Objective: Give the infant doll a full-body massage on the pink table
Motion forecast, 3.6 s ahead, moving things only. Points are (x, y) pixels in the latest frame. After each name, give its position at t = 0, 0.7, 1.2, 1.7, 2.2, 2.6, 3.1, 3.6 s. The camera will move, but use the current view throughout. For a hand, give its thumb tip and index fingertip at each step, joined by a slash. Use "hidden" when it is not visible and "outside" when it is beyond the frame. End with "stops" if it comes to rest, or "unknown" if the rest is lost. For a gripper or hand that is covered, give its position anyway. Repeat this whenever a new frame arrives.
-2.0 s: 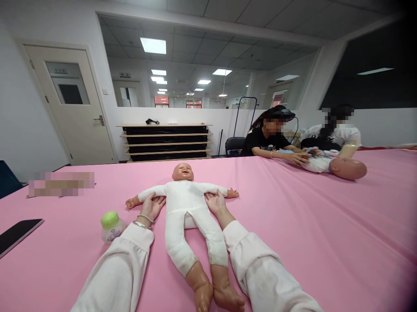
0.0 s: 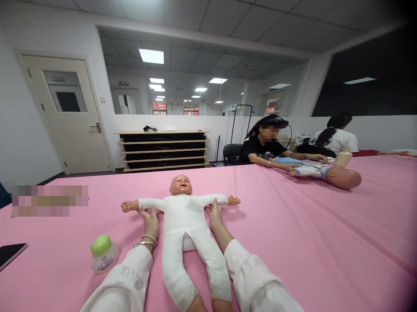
left hand: (154, 206)/(145, 202) (164, 197)/(162, 191) (165, 199)/(159, 191) (165, 199)/(158, 191) stops
right hand: (214, 198)/(213, 196) (202, 187)/(202, 181) (198, 192)/(197, 188) (199, 191)/(197, 183) (198, 193)/(196, 188) (200, 194)/(197, 188) (198, 192)/(196, 187) (200, 192)/(202, 185)

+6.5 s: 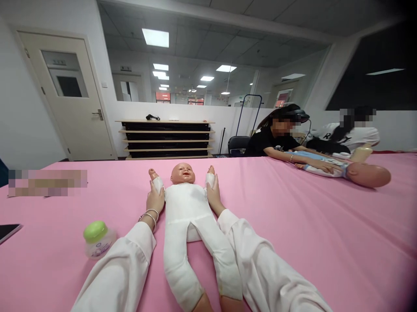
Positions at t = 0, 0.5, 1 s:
left hand: (162, 186)/(150, 180) (162, 186)/(155, 178) (162, 187)/(159, 180)

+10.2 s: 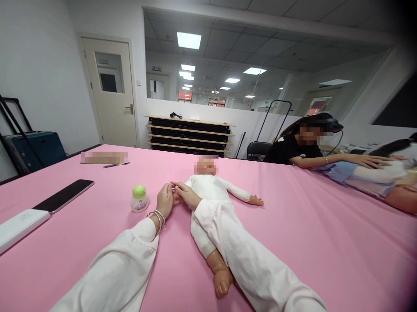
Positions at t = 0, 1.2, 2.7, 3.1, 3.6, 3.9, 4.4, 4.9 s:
infant doll with white cloth body: (210, 196) (209, 196) (220, 199) (216, 195) (218, 196) (217, 196) (217, 198) (222, 201)
left hand: (171, 185)/(175, 189) (170, 186)/(167, 181) (189, 224)/(192, 210) (211, 246)/(216, 224) (201, 236)/(207, 220) (209, 237)/(214, 223) (232, 292)/(255, 276) (284, 267)/(292, 246)
right hand: (174, 185)/(168, 183) (172, 188)/(171, 181) (210, 277)/(205, 266) (217, 221)/(198, 228) (209, 235)/(199, 231) (215, 219)/(201, 227) outside/(241, 263) (295, 262)/(292, 250)

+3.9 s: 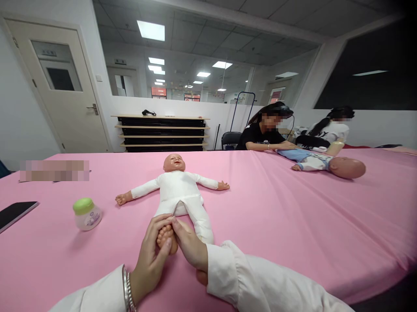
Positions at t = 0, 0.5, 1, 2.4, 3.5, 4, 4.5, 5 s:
left hand: (168, 235)/(172, 219) (191, 284)/(211, 263) (234, 247)/(241, 225) (234, 243)/(230, 235) unknown
right hand: (171, 216)/(160, 227) (204, 306)/(205, 252) (244, 240)/(245, 228) (244, 223)/(221, 217) unknown

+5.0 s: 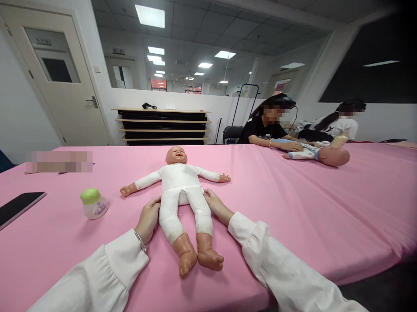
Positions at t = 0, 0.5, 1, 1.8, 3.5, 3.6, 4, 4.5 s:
left hand: (163, 204)/(168, 195) (163, 204)/(168, 196) (163, 204)/(168, 196) (162, 205)/(168, 196) (177, 207)/(181, 194) (178, 207)/(180, 194) (176, 204)/(178, 194) (171, 204)/(171, 199)
right hand: (198, 193)/(200, 193) (198, 192)/(200, 192) (198, 192)/(200, 192) (198, 192)/(200, 192) (200, 190)/(175, 212) (201, 189)/(174, 212) (202, 191)/(178, 213) (184, 203)/(169, 221)

